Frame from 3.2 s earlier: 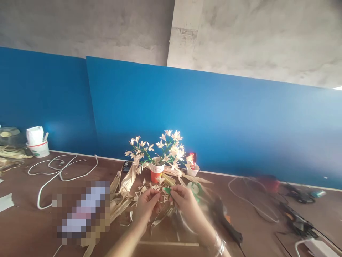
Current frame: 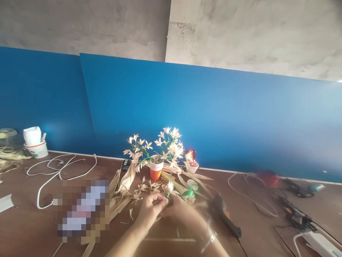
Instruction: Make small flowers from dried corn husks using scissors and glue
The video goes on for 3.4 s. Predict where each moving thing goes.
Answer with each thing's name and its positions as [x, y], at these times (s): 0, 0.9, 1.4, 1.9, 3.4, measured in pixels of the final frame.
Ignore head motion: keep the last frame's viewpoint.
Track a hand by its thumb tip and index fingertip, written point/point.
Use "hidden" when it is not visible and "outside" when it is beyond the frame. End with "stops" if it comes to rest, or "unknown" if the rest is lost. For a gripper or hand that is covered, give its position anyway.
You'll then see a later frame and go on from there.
small corn husk flower on a stem: [169, 188] [163, 184] stops
green ribbon: [167, 196] [161, 189] [162, 190] [164, 190] hidden
left hand: [169, 200]/[167, 204] [159, 192]/[158, 196] [160, 193]/[159, 198] stops
right hand: [159, 215]/[161, 206] [164, 191]/[163, 196] [164, 190]/[164, 198] [166, 190]/[165, 197] [166, 187]/[169, 197]

